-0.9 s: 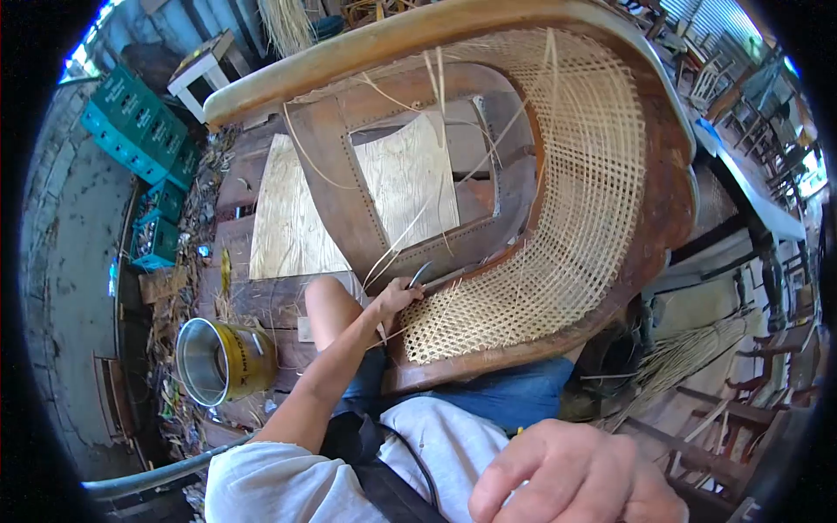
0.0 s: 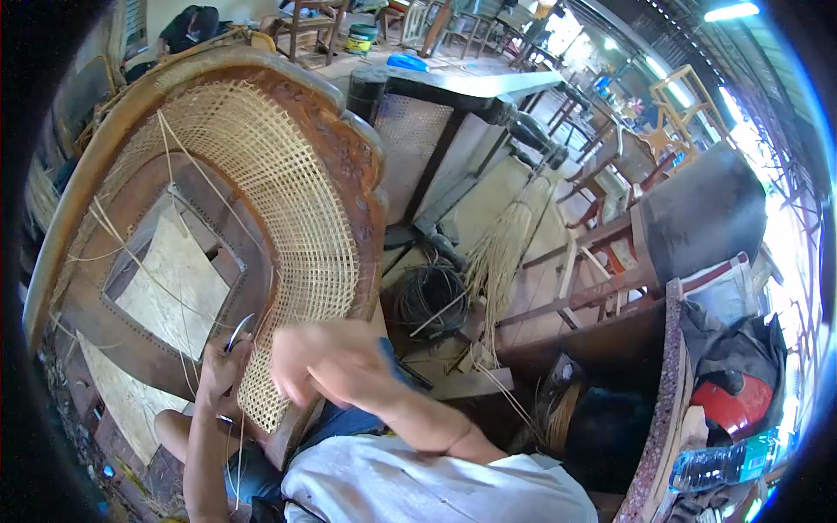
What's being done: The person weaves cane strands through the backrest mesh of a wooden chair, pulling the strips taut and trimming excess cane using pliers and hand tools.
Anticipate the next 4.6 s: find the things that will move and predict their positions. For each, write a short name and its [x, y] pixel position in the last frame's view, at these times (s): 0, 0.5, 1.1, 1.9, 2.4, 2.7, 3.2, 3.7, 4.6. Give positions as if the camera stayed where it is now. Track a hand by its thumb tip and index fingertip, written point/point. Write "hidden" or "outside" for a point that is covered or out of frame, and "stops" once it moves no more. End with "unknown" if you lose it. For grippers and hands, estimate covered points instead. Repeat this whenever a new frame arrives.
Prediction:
small metal cutting tool: [239, 332] [242, 343] [229, 324] [270, 420] [266, 364] [266, 336] [277, 333] hidden hidden
long thin cane strand: [241, 451] [237, 451] [230, 465] [277, 396] [295, 475] [309, 452] [313, 465] [305, 467] [316, 464]
left hand: [245, 344]/[249, 344] [251, 354]/[252, 353] [236, 333]/[242, 327] [244, 348]/[245, 346] [250, 345]/[252, 341] [249, 348]/[250, 344] [249, 347]/[252, 342] [247, 350]/[243, 347] [249, 340]/[253, 340]
right hand: [307, 370]/[279, 377] outside [229, 318]/[228, 316] [266, 414]/[285, 412] [390, 383]/[404, 382] [268, 335]/[274, 329] [268, 345]/[272, 340] [269, 335]/[276, 327] [272, 338]/[278, 333]

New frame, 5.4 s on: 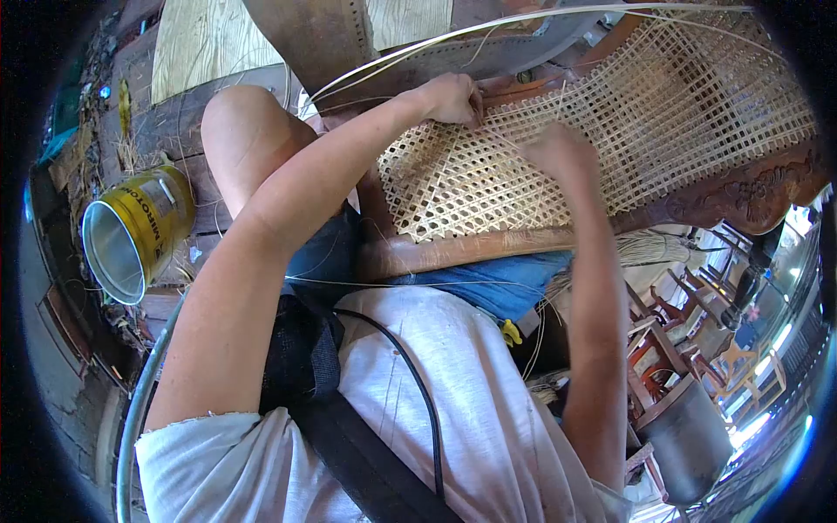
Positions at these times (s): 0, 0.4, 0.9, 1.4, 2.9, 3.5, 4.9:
small metal cutting tool: hidden [586, 148] [560, 154] [538, 160] hidden hidden hidden
long thin cane strand: [399, 284] [403, 285] [404, 285] [407, 284] [406, 284] [446, 282] [410, 283]
left hand: [473, 124]/[476, 115] [525, 128]/[525, 128] [480, 107]/[474, 108] [491, 127]/[492, 121] [491, 115]/[496, 115] [499, 131]/[501, 127] [512, 133]/[507, 132]
right hand: [525, 149]/[551, 149] [570, 128]/[590, 142] [515, 138]/[525, 132] [507, 142]/[517, 135] [527, 145]/[528, 139] [528, 150]/[547, 143] [536, 151]/[542, 142]

